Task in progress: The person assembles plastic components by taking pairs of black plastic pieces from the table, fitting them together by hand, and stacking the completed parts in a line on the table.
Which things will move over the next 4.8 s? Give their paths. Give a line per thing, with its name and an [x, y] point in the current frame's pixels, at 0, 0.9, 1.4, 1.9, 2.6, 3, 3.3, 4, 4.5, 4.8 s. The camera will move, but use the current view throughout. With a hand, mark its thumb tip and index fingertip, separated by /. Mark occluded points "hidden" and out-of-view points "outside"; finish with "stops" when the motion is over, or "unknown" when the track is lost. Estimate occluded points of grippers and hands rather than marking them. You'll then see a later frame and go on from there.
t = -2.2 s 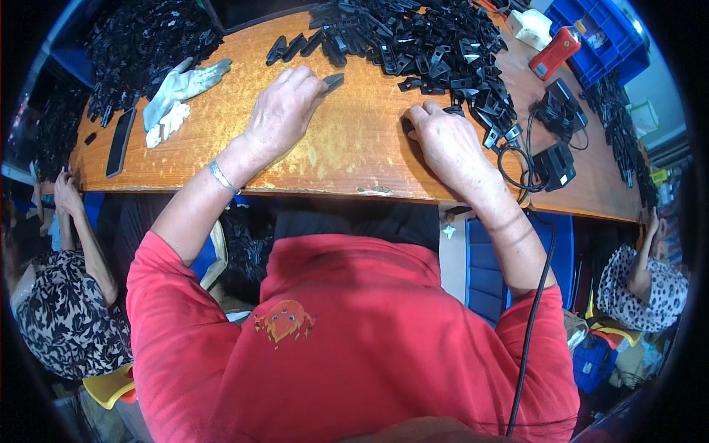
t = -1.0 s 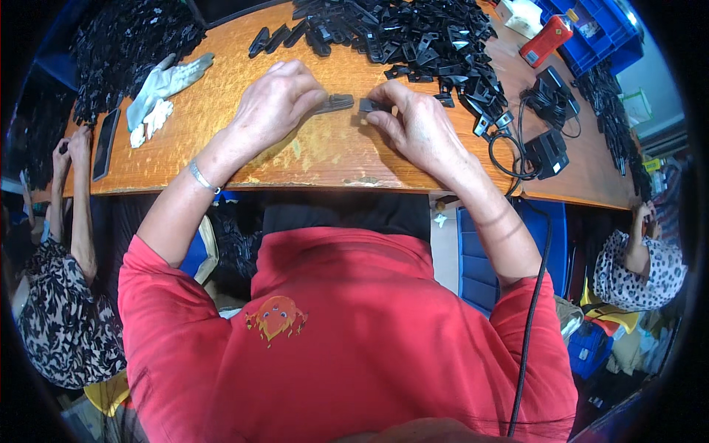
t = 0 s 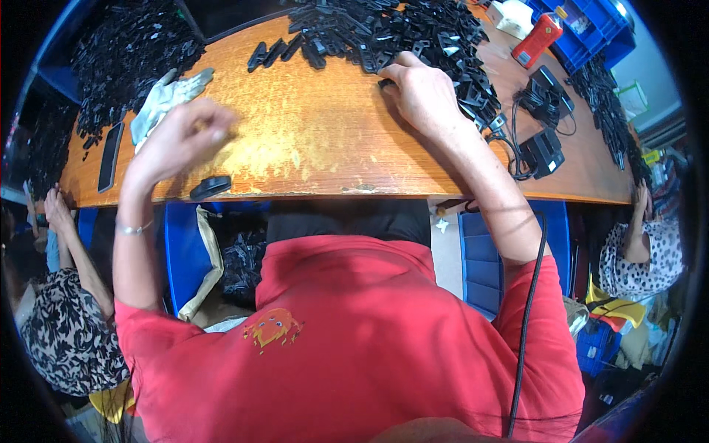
long black plastic clip base: [314, 55] [319, 100] [311, 96] [304, 104] hidden hidden hidden hidden hidden hidden
short black plastic clip lever: [387, 83] [373, 122] [337, 88] [317, 101] hidden hidden hidden hidden hidden hidden
long black plastic clip base: hidden hidden hidden hidden hidden [368, 66] [356, 71] [335, 93] [332, 99] [283, 141]
short black plastic clip lever: hidden hidden hidden hidden [429, 109] [415, 102] [406, 103] [373, 95] [344, 97] [295, 142]
left hand: [222, 134]/[230, 123] [312, 99]/[312, 96] [297, 104]/[293, 95] [303, 110]/[294, 105] [243, 119]/[250, 106] [359, 67]/[371, 54] [356, 77]/[355, 63] [325, 103]/[318, 89] [328, 108]/[322, 99] [266, 149]/[263, 141]
right hand: [390, 88]/[385, 79] [367, 125]/[368, 116] [337, 98]/[338, 83] [321, 105]/[321, 94] [430, 120]/[431, 105] [422, 108]/[416, 95] [400, 114]/[405, 99] [376, 103]/[381, 90] [346, 105]/[347, 93] [324, 137]/[322, 125]

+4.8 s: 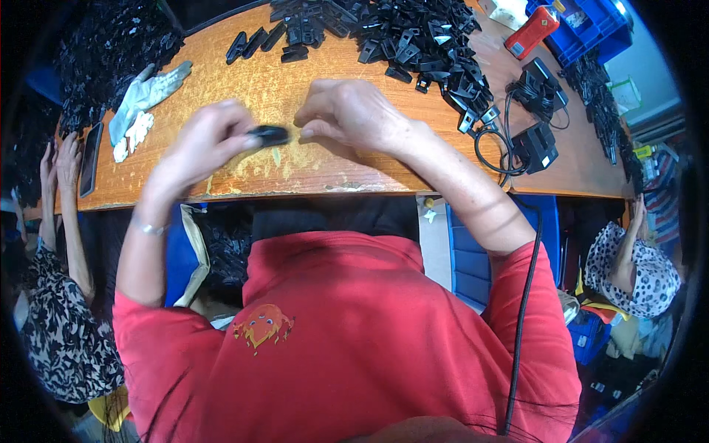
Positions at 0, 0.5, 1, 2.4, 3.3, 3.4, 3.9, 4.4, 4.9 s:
long black plastic clip base: [295, 54] [293, 54] [282, 51] [305, 111] [303, 116] [302, 118] [303, 113] [256, 140] [256, 140]
short black plastic clip lever: hidden [360, 42] [325, 90] [355, 106] [329, 104] [327, 106] [315, 109] [271, 147] [271, 147]
long black plastic clip base: hidden hidden hidden hidden hidden hidden hidden [268, 33] [285, 33]
short black plastic clip lever: hidden hidden hidden hidden hidden hidden hidden [369, 51] [349, 58]
left hand: [246, 144]/[243, 135] [287, 57]/[285, 43] [281, 38]/[292, 28] [295, 108]/[295, 98] [289, 111]/[281, 97] [288, 114]/[281, 100] [294, 120]/[287, 111] [253, 80]/[253, 69] [278, 47]/[270, 42]
right hand: [308, 131]/[306, 117] [377, 57]/[369, 51] [337, 76]/[327, 68] [367, 108]/[369, 91] [337, 112]/[338, 97] [334, 115]/[335, 99] [322, 117]/[322, 105] [363, 60]/[380, 54] [352, 65]/[354, 50]

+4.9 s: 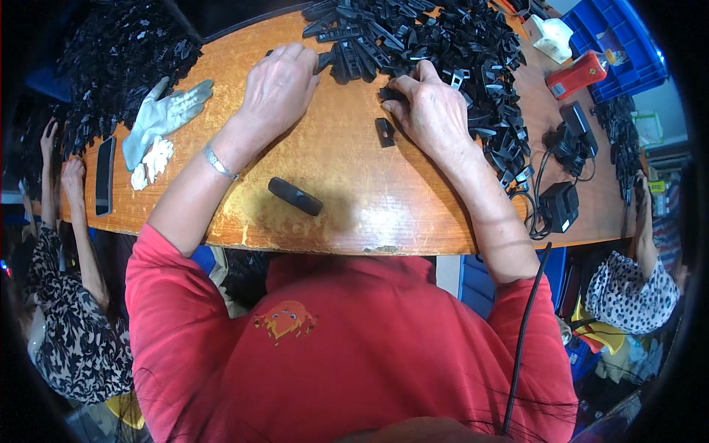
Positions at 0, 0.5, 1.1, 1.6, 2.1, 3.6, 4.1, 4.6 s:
long black plastic clip base: [322, 62] [323, 122] [317, 140] [313, 136] [320, 179] stops
short black plastic clip lever: [391, 95] [365, 147] [346, 139] [325, 134] [337, 180] stops
long black plastic clip base: hidden [353, 86] [353, 86] [353, 86] [362, 97] [347, 118] [322, 157] [322, 157]
short black plastic clip lever: hidden hidden hidden hidden [411, 106] [375, 116] [341, 162] [341, 162]
left hand: [313, 74]/[305, 68] [320, 120]/[327, 104] [315, 148]/[314, 128] [314, 148]/[310, 136] [352, 99]/[366, 80] [341, 125]/[339, 111] [322, 128]/[328, 113] [356, 83]/[357, 67]
right hand: [394, 104]/[397, 87] [379, 147]/[387, 141] [356, 147]/[355, 127] [332, 147]/[337, 137] [430, 125]/[413, 110] [377, 127]/[383, 111] [373, 135]/[380, 118] [420, 110]/[420, 95]

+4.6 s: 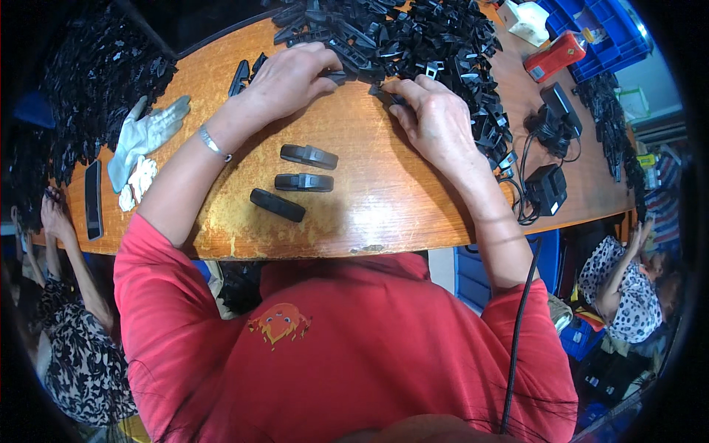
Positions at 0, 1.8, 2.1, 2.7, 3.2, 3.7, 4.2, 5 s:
long black plastic clip base: [333, 76] [320, 155] stops
short black plastic clip lever: [383, 96] [338, 160] stops
long black plastic clip base: [258, 64] [264, 63] [272, 60] [324, 101] [318, 108] [311, 114] [315, 138] [315, 138]
short black plastic clip lever: hidden [379, 96] [374, 96] [363, 123] [344, 103] [325, 111] [332, 143] [332, 143]
long black plastic clip base: [239, 78] [239, 78] [239, 78] [239, 78] [239, 78] [239, 78] [252, 61] [332, 102]
short black plastic clip lever: hidden hidden hidden hidden hidden hidden [399, 101] [375, 121]
left hand: [333, 83]/[333, 68] [274, 81]/[260, 76] [278, 75]/[259, 71] [311, 95]/[315, 84] [307, 115]/[298, 104] [304, 120]/[301, 108] [256, 67]/[241, 65] [318, 103]/[314, 90]
right hand: [398, 107]/[397, 92] [374, 110]/[380, 93] [381, 105]/[377, 90] [376, 129]/[370, 114] [350, 113]/[349, 95] [332, 120]/[334, 109] [401, 132]/[401, 116] [369, 135]/[375, 116]

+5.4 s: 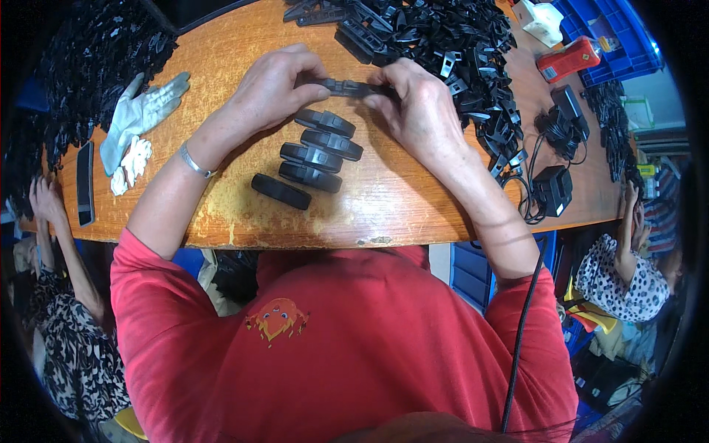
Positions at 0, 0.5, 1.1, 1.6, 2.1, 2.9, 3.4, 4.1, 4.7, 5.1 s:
long black plastic clip base: [341, 87] [337, 86] [339, 118] stops
short black plastic clip lever: [377, 90] [360, 84] [356, 124] stops
long black plastic clip base: hidden hidden [364, 55] [348, 57] [351, 64] [359, 77] [355, 82] [345, 102] stops
short black plastic clip lever: hidden hidden [399, 87] [390, 91] [383, 89] [381, 77] [369, 84] [364, 106] stops
long black plastic clip base: hidden hidden hidden hidden hidden hidden hidden [360, 41] [350, 41] [338, 56]
left hand: [322, 91]/[316, 80] [327, 94]/[322, 84] [351, 51]/[355, 39] [329, 64]/[318, 65] [329, 70]/[326, 54] [335, 78]/[332, 66] [337, 85]/[336, 75] [348, 43]/[356, 29] [349, 55]/[355, 32] [347, 67]/[344, 48]
right hand: [376, 104]/[378, 86] [362, 97]/[365, 80] [383, 103]/[396, 78] [402, 96]/[388, 78] [388, 101]/[391, 84] [380, 79]/[380, 62] [363, 87]/[370, 76] [377, 67]/[385, 53] [400, 65]/[393, 54] [393, 100]/[386, 84]

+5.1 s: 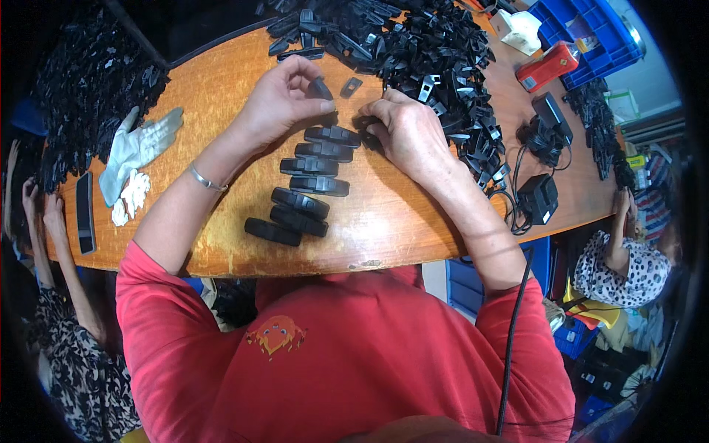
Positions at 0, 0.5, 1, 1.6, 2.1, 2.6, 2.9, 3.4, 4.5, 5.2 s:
long black plastic clip base: [330, 135] [330, 135] [330, 135] [330, 135] [330, 135] [330, 135] [330, 135] [326, 159] hidden hidden
short black plastic clip lever: [348, 138] [348, 138] [348, 138] [348, 138] [348, 138] [348, 138] [348, 138] [344, 161] hidden hidden
long black plastic clip base: [321, 91] [325, 113] [321, 121] [320, 129] [320, 129] [320, 129] [320, 129] [320, 127] hidden hidden
short black plastic clip lever: [363, 122] [352, 109] [333, 118] [337, 131] [337, 131] [337, 131] [337, 131] [337, 127] hidden hidden
long black plastic clip base: [301, 53] [301, 53] [301, 53] [314, 70] [319, 95] [318, 101] [323, 103] [319, 119] hidden hidden
short black plastic clip lever: [351, 86] [351, 86] [351, 86] [357, 89] [357, 104] [343, 98] [345, 100] [338, 121] hidden hidden
short black plastic clip lever: [371, 141] [371, 141] [371, 141] [371, 141] [371, 141] [371, 141] [371, 141] [371, 141] hidden [373, 167]
left hand: [331, 101]/[327, 81] [312, 120]/[308, 108] [311, 123]/[308, 112] [308, 78]/[293, 72] [311, 93]/[316, 79] [309, 107]/[303, 95] [313, 108]/[306, 98] [312, 168]/[319, 107] [175, 240]/[174, 242] [340, 72]/[368, 38]
right hand: [376, 128]/[369, 114] [357, 119]/[356, 101] [342, 123]/[341, 114] [354, 99]/[358, 80] [364, 114]/[368, 101] [348, 109]/[350, 92] [349, 109]/[350, 93] [341, 136]/[338, 102] [333, 220]/[323, 206] [375, 177]/[381, 165]

